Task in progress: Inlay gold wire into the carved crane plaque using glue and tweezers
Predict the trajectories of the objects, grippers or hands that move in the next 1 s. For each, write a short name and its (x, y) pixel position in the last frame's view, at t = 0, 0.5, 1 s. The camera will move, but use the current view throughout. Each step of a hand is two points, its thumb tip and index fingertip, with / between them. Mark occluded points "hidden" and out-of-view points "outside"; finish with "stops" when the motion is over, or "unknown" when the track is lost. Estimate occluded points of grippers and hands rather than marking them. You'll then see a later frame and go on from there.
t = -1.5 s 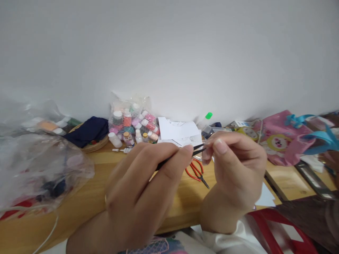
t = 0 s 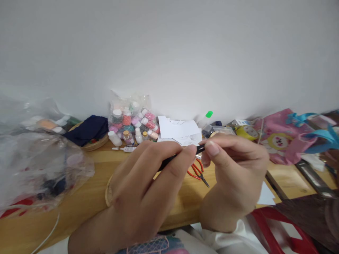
right hand: (204, 145)/(206, 148) (229, 130)/(230, 137) (211, 142)/(209, 150)

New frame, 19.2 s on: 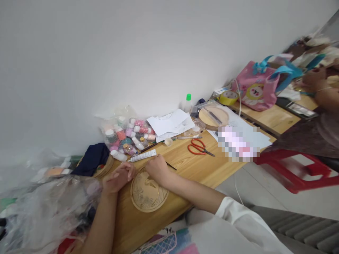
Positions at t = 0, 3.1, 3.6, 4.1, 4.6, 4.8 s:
left hand: (121, 172)/(129, 168) (73, 201)/(59, 203) (78, 197)/(65, 196) (78, 203)/(68, 196) stops
right hand: (150, 167)/(150, 169) (157, 168)/(158, 168) (153, 171)/(153, 169) (55, 193)/(64, 184) (61, 197)/(56, 184) (61, 197)/(54, 184)

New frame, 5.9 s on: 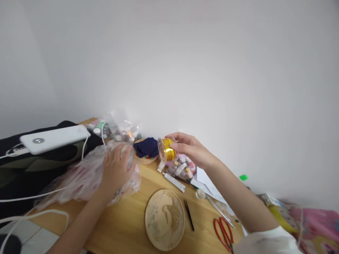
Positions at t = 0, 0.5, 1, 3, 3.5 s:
spool of gold wire: (168, 149) (171, 138) (153, 128) (163, 132) (158, 129)
left hand: (134, 159)/(133, 146) (174, 148)/(169, 126) (154, 125)/(150, 118) (162, 138)/(164, 122) (160, 135)/(157, 120)
right hand: (168, 145)/(165, 140) (178, 128)/(173, 126) (165, 137)/(168, 135) unknown

